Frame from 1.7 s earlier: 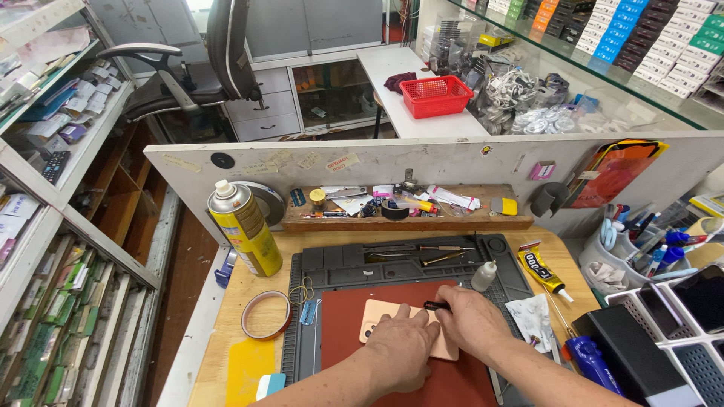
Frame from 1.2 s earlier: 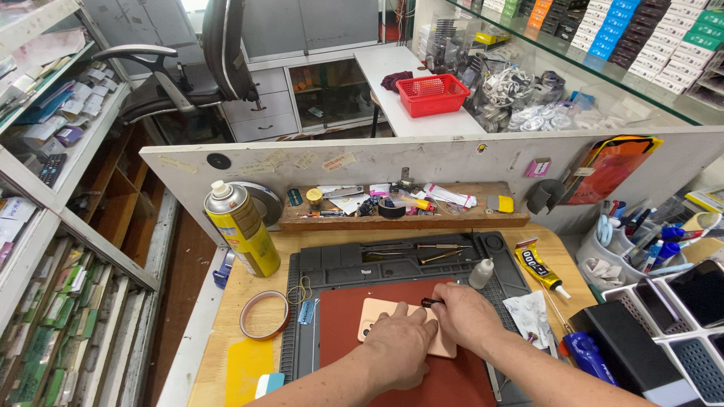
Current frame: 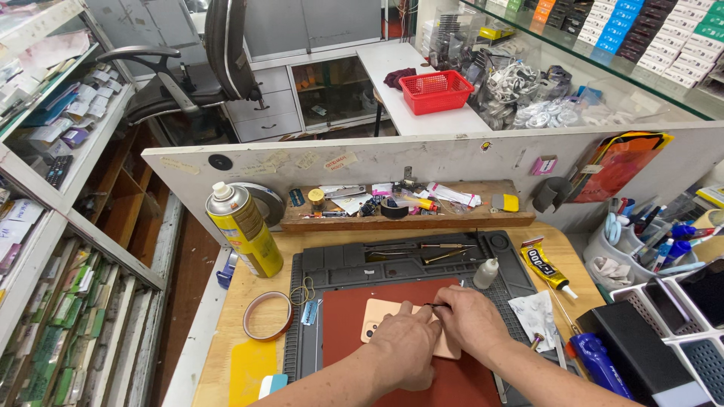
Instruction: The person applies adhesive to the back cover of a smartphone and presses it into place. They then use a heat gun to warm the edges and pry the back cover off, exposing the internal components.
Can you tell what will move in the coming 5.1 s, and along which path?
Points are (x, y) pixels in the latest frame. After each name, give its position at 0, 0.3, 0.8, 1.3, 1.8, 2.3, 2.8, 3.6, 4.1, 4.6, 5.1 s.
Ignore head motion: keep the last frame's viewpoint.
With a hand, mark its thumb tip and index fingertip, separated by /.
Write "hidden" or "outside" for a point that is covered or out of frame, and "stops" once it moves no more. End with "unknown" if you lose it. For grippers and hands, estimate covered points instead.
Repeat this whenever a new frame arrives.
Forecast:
peach smartphone: (411, 329) (410, 329) (409, 330) (409, 329) (409, 328) (409, 328) (410, 328) (411, 328) (411, 328) (407, 327) (408, 351)
dark razor blade: (436, 305) (434, 305) (432, 303) (433, 306) (431, 304) (430, 304) (428, 302) (428, 302) (430, 291) (480, 312) (447, 301)
left hand: (423, 373)/(427, 333) (424, 374)/(428, 333) (421, 377)/(425, 335) (421, 377)/(429, 328) (418, 378)/(425, 332) (417, 375)/(417, 338) (418, 372)/(415, 339) (413, 372)/(417, 335) (412, 372)/(414, 343) (434, 349)/(422, 310) (402, 322)/(394, 330)
right hand: (438, 309)/(441, 308) (438, 309)/(440, 307) (435, 308)/(437, 307) (433, 309)/(435, 305) (432, 308)/(435, 308) (431, 308)/(433, 305) (431, 308)/(433, 306) (429, 307)/(433, 303) (430, 296)/(432, 296) (479, 318)/(479, 323) (447, 306)/(449, 306)

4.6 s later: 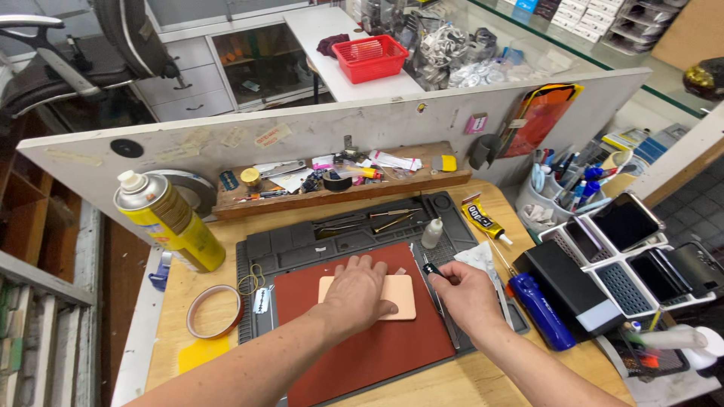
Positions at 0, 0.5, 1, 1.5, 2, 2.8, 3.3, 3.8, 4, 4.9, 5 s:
peach smartphone: (366, 297) (369, 320) stops
dark razor blade: (432, 271) (402, 267) (375, 265) (374, 264) (375, 263) (379, 265) (377, 265) stops
small translucent squeeze bottle: (432, 233) (432, 233) (432, 233) (432, 233) (432, 233) (432, 233) (432, 233) (432, 233) (432, 233) (404, 276) (401, 281)
left hand: (394, 314)/(379, 279) (361, 294)/(354, 302) (378, 322)/(341, 265) (378, 326)/(341, 265) (380, 324)/(343, 265) (368, 328)/(344, 276) (367, 330)/(345, 278) (368, 330)/(351, 278) (367, 330)/(351, 277) (366, 329)/(358, 276) (366, 328)/(358, 276)
right hand: (432, 277)/(433, 282) (402, 271)/(404, 271) (378, 269)/(382, 265) (377, 269)/(379, 264) (377, 268)/(379, 264) (381, 269)/(384, 265) (380, 268)/(382, 265) (375, 271)/(376, 266) (372, 277)/(372, 249) (406, 287)/(411, 273) (403, 292)/(409, 280)

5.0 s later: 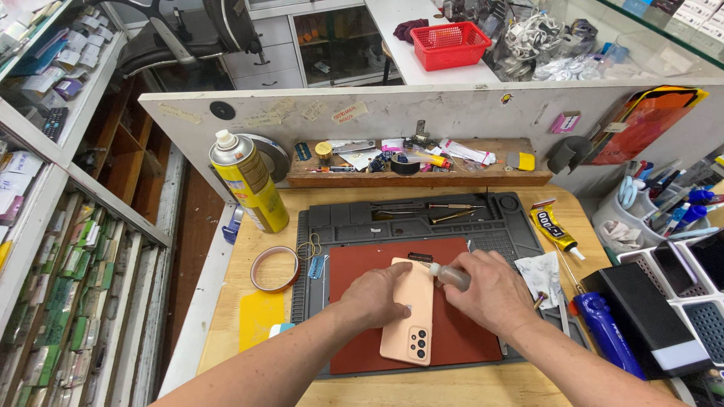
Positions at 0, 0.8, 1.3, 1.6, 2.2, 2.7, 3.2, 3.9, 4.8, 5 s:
small translucent squeeze bottle: (450, 276) (453, 276) (498, 233) (489, 235) stops
right hand: (450, 288)/(457, 277) (456, 288)/(459, 275) (489, 240)/(500, 221) (481, 243)/(499, 229) (425, 262)/(429, 239) (425, 264)/(427, 262) (417, 262)/(418, 258) (412, 261)/(415, 259) (419, 265)/(421, 262) (416, 261)/(421, 257)

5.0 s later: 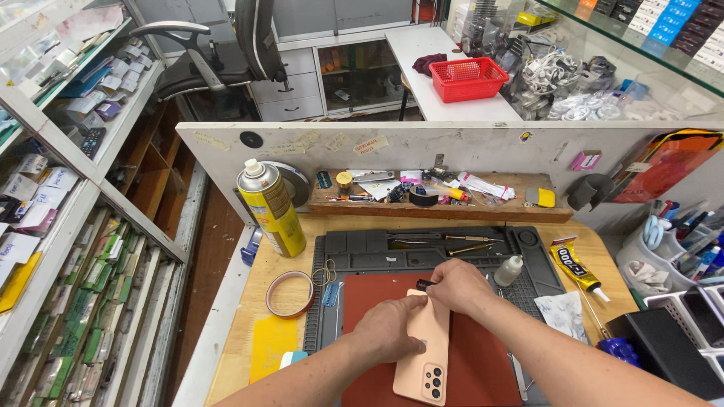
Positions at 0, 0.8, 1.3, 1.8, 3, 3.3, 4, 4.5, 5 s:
dark razor blade: (427, 285) (433, 289) (424, 287) (421, 285) (428, 288) (427, 285) (431, 288) (430, 277) (448, 352)
left hand: (421, 353)/(421, 298) (421, 352)/(420, 299) (420, 352)/(419, 299) (420, 352)/(420, 300) (421, 352)/(419, 297) (421, 353)/(420, 299) (420, 353)/(419, 299) (422, 351)/(421, 297) (430, 337)/(425, 295)
right hand: (430, 291)/(436, 288) (434, 295)/(437, 291) (429, 291)/(430, 290) (426, 291)/(426, 287) (434, 294)/(435, 290) (431, 292)/(435, 287) (437, 295)/(440, 290) (433, 283)/(439, 282) (445, 360)/(444, 368)

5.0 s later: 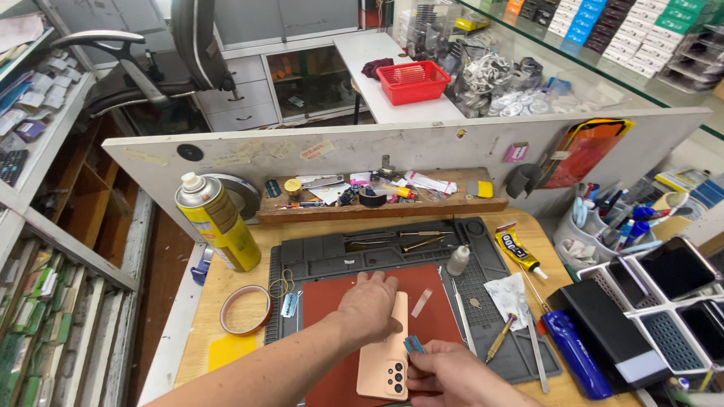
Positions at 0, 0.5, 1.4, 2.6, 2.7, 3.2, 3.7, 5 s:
peach smartphone: (384, 344) (380, 343) (392, 318) stops
dark razor blade: (414, 346) (388, 347) (398, 289) (389, 297) stops
small translucent squeeze bottle: (458, 260) (458, 260) (458, 260) (458, 260) (458, 260) (458, 260) (458, 260) (435, 313)
left hand: (396, 334)/(389, 293) (392, 332)/(383, 283) (360, 311)/(346, 309) (375, 349)/(361, 331) (373, 350)/(358, 336) (368, 346)/(368, 331) (364, 337)/(371, 335) (367, 348)/(375, 338)
right hand: (412, 354)/(412, 362) (385, 354)/(387, 362) (403, 293)/(405, 288) (395, 301)/(396, 295) (393, 300)/(393, 294) (397, 304)/(393, 273) (487, 287)/(502, 271) (431, 326)/(435, 301)

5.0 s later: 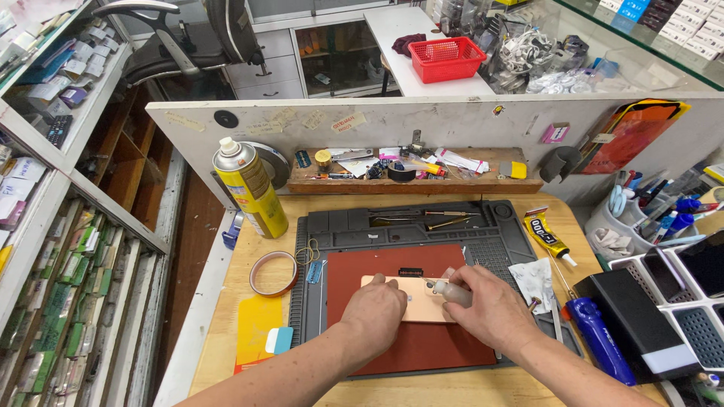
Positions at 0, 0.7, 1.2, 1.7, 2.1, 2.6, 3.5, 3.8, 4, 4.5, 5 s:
dark razor blade: (411, 272) (411, 272) (411, 272) (411, 272) (410, 272) (411, 272) (405, 275) (402, 277) (401, 272) (388, 272) (384, 272)
small translucent squeeze bottle: (455, 293) (438, 291) (490, 242) stops
right hand: (449, 306)/(455, 282) (435, 303)/(441, 287) (481, 251)/(494, 237) (493, 253)/(502, 236) (413, 275)/(416, 269) (413, 277)/(417, 275) (412, 279)/(413, 276) (408, 281)/(408, 280) (406, 278)/(410, 275) (396, 277)/(399, 274) (384, 275)/(388, 271)

